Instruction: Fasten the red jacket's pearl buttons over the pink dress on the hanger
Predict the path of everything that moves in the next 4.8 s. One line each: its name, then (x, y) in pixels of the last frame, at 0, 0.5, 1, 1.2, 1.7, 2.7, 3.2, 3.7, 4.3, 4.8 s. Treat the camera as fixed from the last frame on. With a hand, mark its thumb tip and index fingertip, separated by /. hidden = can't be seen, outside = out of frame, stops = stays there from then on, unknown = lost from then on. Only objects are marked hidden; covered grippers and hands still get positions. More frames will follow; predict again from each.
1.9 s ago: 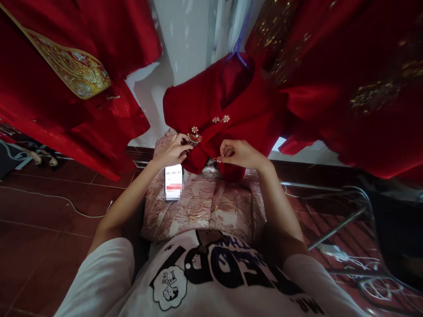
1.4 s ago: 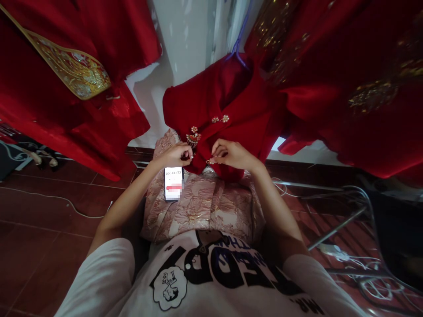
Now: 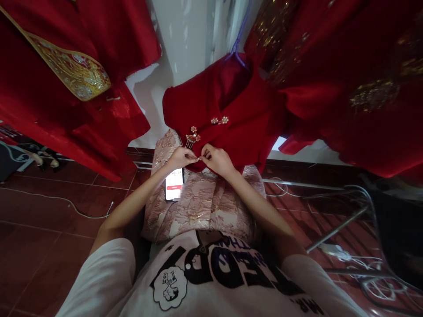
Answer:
red jacket with pearl buttons: (223, 114) (224, 115) (223, 116) (224, 115) (224, 115) (226, 115) (227, 114) (232, 115) (237, 115) (233, 112)
left hand: (200, 161)/(195, 161) (196, 161)/(193, 154) (192, 155)/(191, 150) (197, 163)/(194, 157) (201, 161)/(198, 157) (196, 134)/(195, 136) (215, 133)/(216, 130) (220, 120)/(222, 116) (219, 112)/(221, 106) (219, 110)/(220, 109)
right hand: (203, 158)/(202, 156) (207, 161)/(207, 153) (236, 132)/(243, 130) (231, 134)/(238, 133) (227, 137)/(233, 137) (229, 138)/(234, 139) (228, 139)/(234, 139) (230, 138)/(235, 139) (237, 117)/(238, 115) (215, 101)/(234, 94)

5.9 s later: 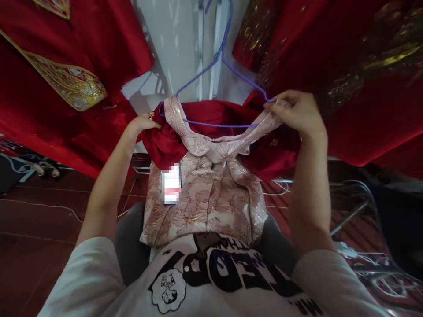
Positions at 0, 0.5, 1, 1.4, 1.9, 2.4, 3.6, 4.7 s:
red jacket with pearl buttons: (218, 121) (215, 129) stops
left hand: (165, 128)/(161, 122) (172, 105)/(173, 99) (165, 121)/(169, 128) (163, 133)/(161, 135) (206, 134)/(209, 135) (204, 136)/(207, 139) (196, 117)/(201, 121) (177, 94)/(174, 100)
right hand: (265, 107)/(269, 106) (286, 106)/(272, 101) (275, 122)/(272, 125) (275, 112)/(277, 112) (287, 115)/(285, 112) (301, 119)/(301, 114) (269, 91)/(263, 94) (263, 93)/(265, 96)

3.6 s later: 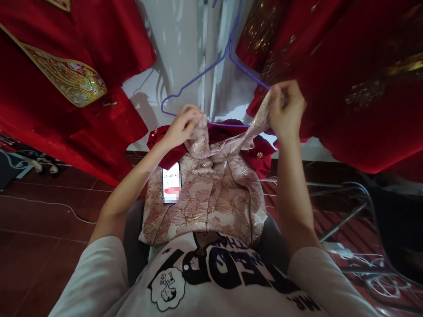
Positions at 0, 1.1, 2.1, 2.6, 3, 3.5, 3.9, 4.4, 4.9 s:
red jacket with pearl buttons: (221, 132) (221, 132) (199, 123) (208, 109) (209, 111) (224, 108) (223, 108) (218, 109) (219, 118)
pink brocade dress: (206, 186) (205, 184) (205, 185) (203, 204) stops
left hand: (198, 116)/(203, 120) (180, 92)/(176, 98) (152, 81)/(148, 86) (194, 89)/(187, 95) (195, 96)/(186, 101) (198, 95)/(191, 101) (196, 97)/(192, 101) (190, 99)/(190, 104) (213, 115)/(213, 115)
right hand: (273, 91)/(267, 94) (268, 93)/(269, 96) (262, 99)/(265, 103) (247, 90)/(249, 112) (238, 103)/(247, 105) (298, 104)/(303, 91) (248, 104)/(263, 112) (229, 104)/(234, 117) (216, 107)/(214, 118)

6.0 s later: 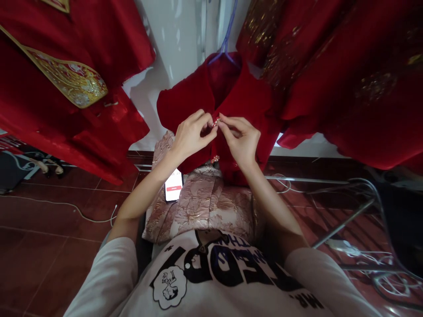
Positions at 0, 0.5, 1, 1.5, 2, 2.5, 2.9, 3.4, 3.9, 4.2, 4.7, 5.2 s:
left hand: (214, 128)/(211, 129) (215, 128)/(210, 134) (212, 129)/(212, 133) (189, 141)/(200, 132) (187, 146)/(194, 137) (186, 142)/(192, 136) (187, 143)/(192, 138) (186, 142)/(190, 136) (187, 141)/(190, 136) (189, 141)/(190, 136) (187, 141)/(190, 136) (184, 141)/(187, 138)
right hand: (217, 124)/(216, 116) (214, 129)/(216, 118) (215, 129)/(214, 115) (237, 144)/(229, 121) (230, 155)/(228, 138) (204, 148)/(196, 150) (199, 152)/(189, 144) (193, 152)/(186, 145) (197, 149)/(189, 141) (195, 149)/(188, 142) (193, 150)/(187, 142) (191, 152)/(185, 143)

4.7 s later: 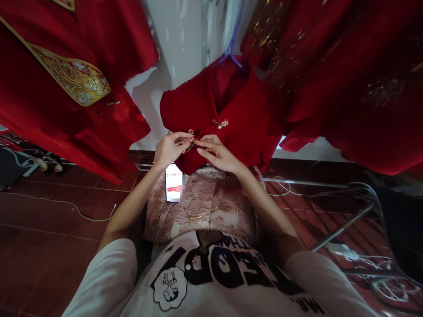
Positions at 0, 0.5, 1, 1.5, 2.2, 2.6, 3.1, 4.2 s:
left hand: (189, 142)/(193, 137) (187, 141)/(190, 138) (186, 143)/(186, 136) (189, 156)/(190, 149) (177, 140)/(175, 139) (183, 156)/(184, 152) (186, 161)/(191, 160) (190, 158)/(190, 156)
right hand: (196, 151)/(190, 143) (194, 153)/(188, 143) (202, 148)/(195, 141) (209, 163)/(208, 160) (220, 163)/(221, 158) (218, 165)/(219, 159) (213, 163)/(206, 166) (200, 164)/(192, 161)

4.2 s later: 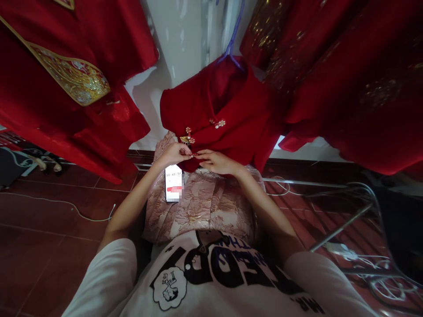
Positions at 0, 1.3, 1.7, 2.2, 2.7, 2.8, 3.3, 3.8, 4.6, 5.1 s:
left hand: (189, 158)/(190, 156) (195, 145)/(193, 143) (192, 135)/(191, 137) (191, 138)/(190, 139) (193, 136)/(191, 141) (193, 136)/(191, 141) (197, 135)/(193, 141) (196, 132)/(191, 145) (222, 120)/(225, 115) (218, 114)/(214, 114)
right hand: (199, 163)/(191, 161) (222, 140)/(215, 137) (220, 141)/(214, 139) (228, 128)/(224, 118) (220, 123)/(215, 121) (220, 124)/(216, 122) (218, 123)/(215, 125) (221, 111)/(219, 102) (243, 91)/(237, 71) (239, 90)/(223, 82)

